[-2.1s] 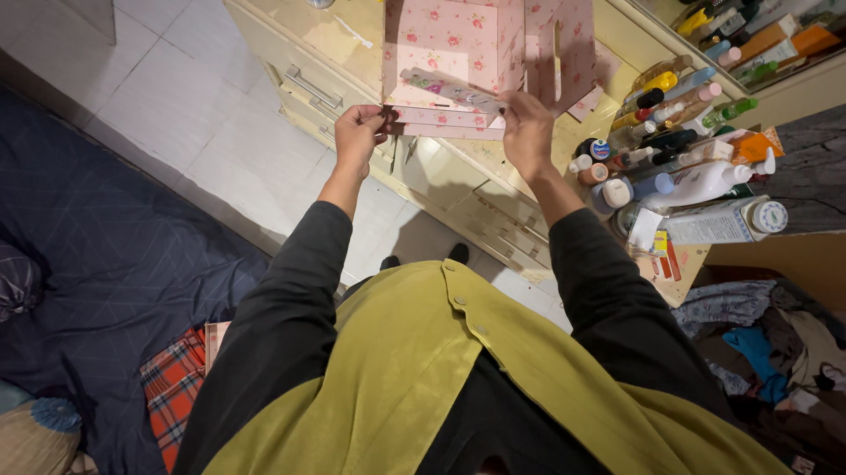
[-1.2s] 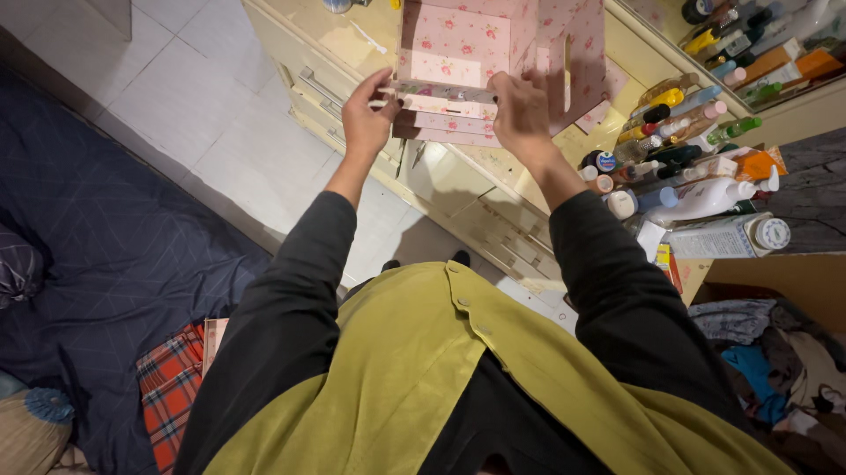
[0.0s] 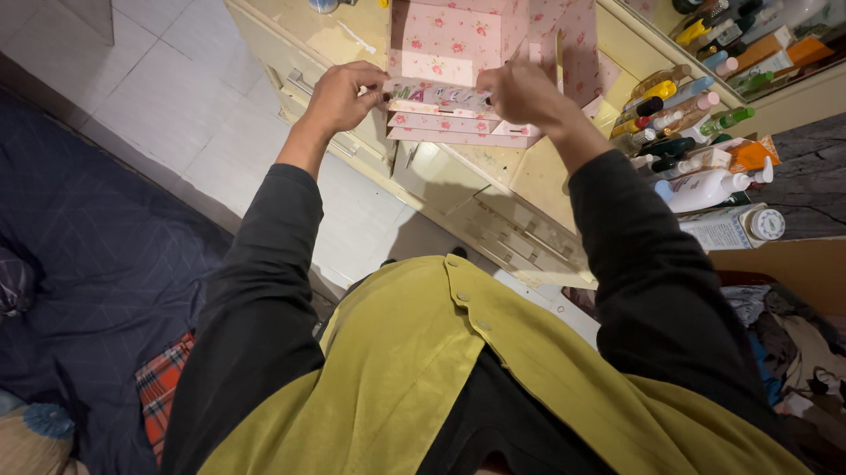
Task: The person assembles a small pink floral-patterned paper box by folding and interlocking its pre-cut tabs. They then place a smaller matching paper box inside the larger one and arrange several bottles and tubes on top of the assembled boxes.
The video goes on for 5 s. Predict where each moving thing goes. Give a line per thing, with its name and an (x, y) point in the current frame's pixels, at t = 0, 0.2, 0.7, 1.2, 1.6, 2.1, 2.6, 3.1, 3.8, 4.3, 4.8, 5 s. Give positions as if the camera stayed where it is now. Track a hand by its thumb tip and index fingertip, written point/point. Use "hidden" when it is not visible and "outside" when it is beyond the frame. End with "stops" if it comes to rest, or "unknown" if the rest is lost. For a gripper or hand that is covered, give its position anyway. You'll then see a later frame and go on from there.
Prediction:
narrow lettered strip: (438, 94) (438, 93) (434, 87) (421, 98) (407, 105) (399, 110) (406, 106) (406, 106) (413, 106) (439, 95) stops
left hand: (379, 96)/(386, 82) (373, 98)/(385, 84) (381, 102)/(383, 81) (366, 102)/(361, 92) (351, 104)/(345, 100) (344, 107)/(340, 98) (346, 104)/(342, 98) (349, 103)/(345, 96) (395, 99)/(396, 90) (411, 101)/(405, 87) stops
right hand: (503, 95)/(482, 91) (503, 93)/(480, 91) (501, 89)/(477, 85) (478, 106)/(474, 97) (457, 110)/(455, 101) (452, 120)/(444, 112) (456, 120)/(446, 108) (454, 120)/(444, 107) (465, 118)/(444, 98) (505, 114)/(499, 79) (500, 108)/(498, 82) (498, 107)/(498, 84)

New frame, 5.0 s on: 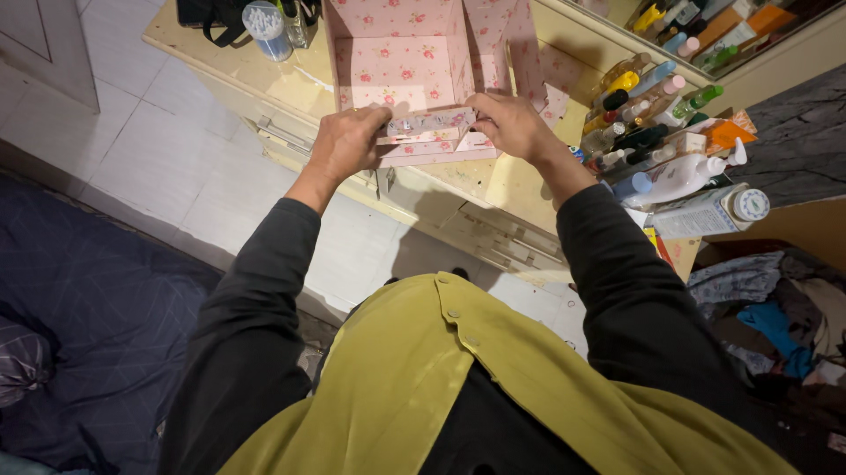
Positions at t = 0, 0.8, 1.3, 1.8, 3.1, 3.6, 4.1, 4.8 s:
narrow lettered strip: (418, 123) (413, 127) (412, 121) (405, 127) (395, 136) (394, 136) (356, 139) (343, 141)
left hand: (389, 137)/(387, 119) (387, 143)/(388, 128) (389, 143)/(385, 126) (381, 144)/(385, 127) (390, 145)/(384, 129) (388, 147)/(384, 128) (415, 136)/(446, 115) (414, 140)/(440, 118)
right hand: (474, 127)/(469, 106) (468, 129)/(472, 110) (464, 124)/(472, 108) (466, 122)/(467, 110) (463, 126)/(460, 125) (465, 128)/(459, 125) (468, 129)/(457, 124) (466, 137)/(459, 131)

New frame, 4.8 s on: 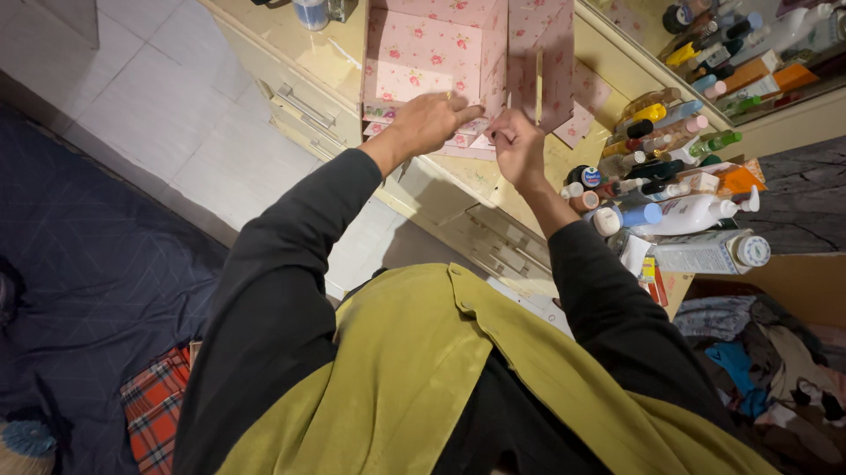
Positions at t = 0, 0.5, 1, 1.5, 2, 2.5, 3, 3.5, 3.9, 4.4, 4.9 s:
narrow lettered strip: (390, 112) (440, 115) (448, 116) (458, 108) (466, 91) stops
pink floral panel with cutout: (579, 113) (579, 113) (579, 113) (579, 113) (579, 113) (586, 93) (586, 81) (577, 93) (587, 106) (644, 86) (565, 61)
left hand: (452, 127)/(482, 111) (371, 104)/(378, 102) (375, 116)/(375, 111) (383, 115)/(387, 89) (371, 57)/(377, 26) (429, 53)/(431, 37) (395, 59)/(398, 43) (390, 66)/(395, 49) (417, 62)/(426, 49) (477, 69)/(490, 35) (522, 62)/(530, 52)
right hand: (500, 136)/(495, 129) (498, 133)/(498, 127) (503, 124)/(510, 125) (510, 123)/(517, 119) (622, 74)/(619, 67) (567, 101)/(627, 94) (558, 94)/(624, 82) (556, 94)/(624, 82) (608, 98)/(618, 91) (682, 94)/(697, 67) (602, 53)/(591, 52)

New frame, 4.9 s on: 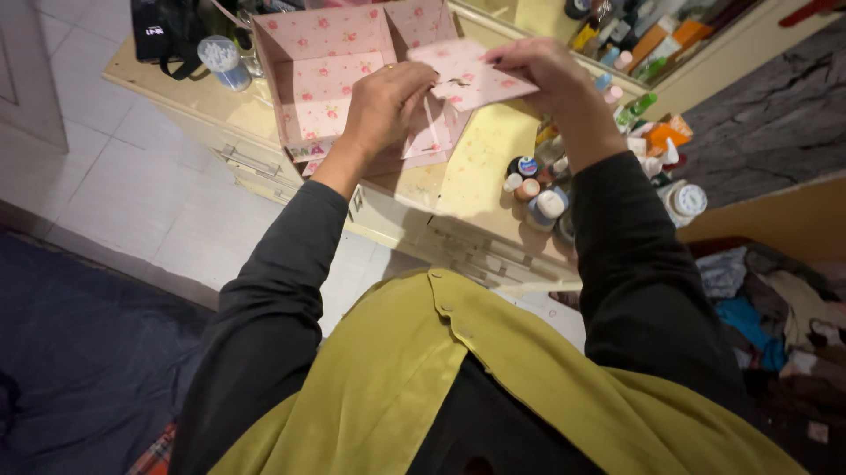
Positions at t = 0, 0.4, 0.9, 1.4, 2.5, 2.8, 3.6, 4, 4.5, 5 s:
pink floral panel with cutout: (469, 75) (428, 64) (412, 81) (412, 99) (418, 73) (426, 81) (451, 90) (439, 93) (443, 116) (450, 103)
left hand: (427, 86)/(431, 77) (384, 86)/(393, 65) (384, 87)/(370, 87) (376, 97)/(371, 93) (372, 76)/(372, 72) (385, 107)/(379, 87) (406, 84)/(396, 54) (402, 82)/(392, 59) (401, 79)/(393, 58) (411, 80)/(405, 60)
right hand: (499, 60)/(489, 62) (467, 43)/(454, 50) (447, 52)/(440, 46) (444, 70)/(436, 65) (464, 74)/(460, 72) (475, 127)/(467, 110) (479, 127)/(487, 113) (467, 128)/(469, 117) (471, 149)/(472, 137) (481, 143)/(479, 135)

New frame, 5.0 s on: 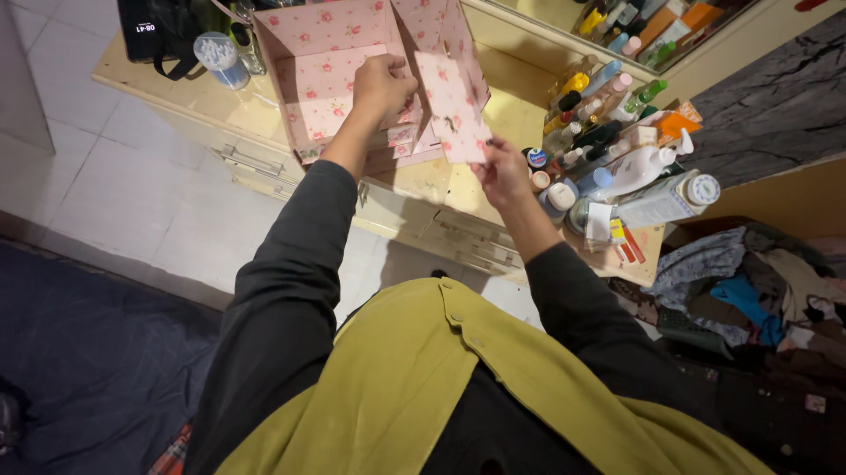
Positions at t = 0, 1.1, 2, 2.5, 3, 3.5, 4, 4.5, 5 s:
pink floral panel with cutout: (452, 107) (431, 52) (428, 51) (426, 59) stops
left hand: (411, 84)/(404, 62) (416, 80)/(407, 43) (392, 23)/outside (400, 37)/outside stops
right hand: (485, 145)/(483, 136) (463, 97)/(466, 87) (462, 89)/(463, 86) (466, 88)/(465, 93) (465, 84)/(463, 89) (468, 80)/(463, 86) stops

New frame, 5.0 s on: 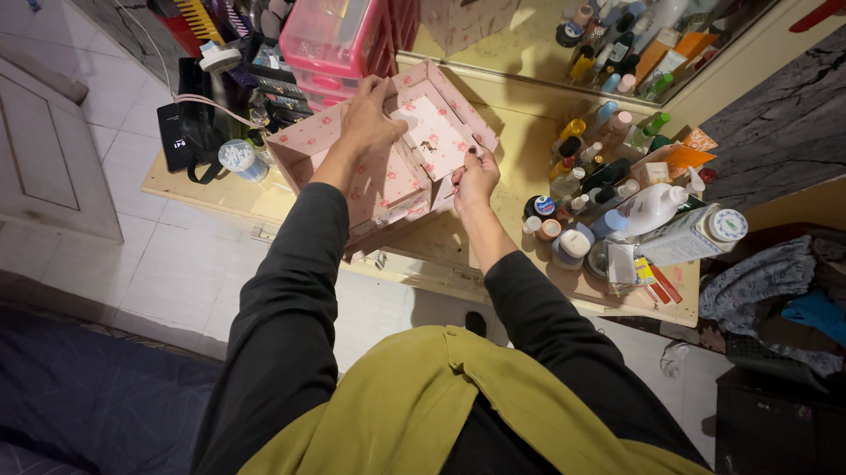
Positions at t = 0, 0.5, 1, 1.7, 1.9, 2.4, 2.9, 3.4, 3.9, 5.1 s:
left hand: (404, 125)/(386, 79) (402, 127)/(389, 81) (409, 124)/(408, 81) (414, 90)/(410, 63) (411, 89)/(412, 54) (405, 145)/(410, 149) (411, 158)/(416, 158) (416, 161)/(418, 158) (416, 165)/(415, 158) (318, 206)/(291, 207)
right hand: (471, 147)/(468, 149) (471, 146)/(469, 145) (461, 149)/(470, 148) (469, 156)/(471, 143) (473, 165)/(496, 150) (479, 151)/(478, 126) (468, 146)/(471, 118) (470, 170)/(461, 146) (470, 170)/(462, 151) (464, 135)/(460, 129)

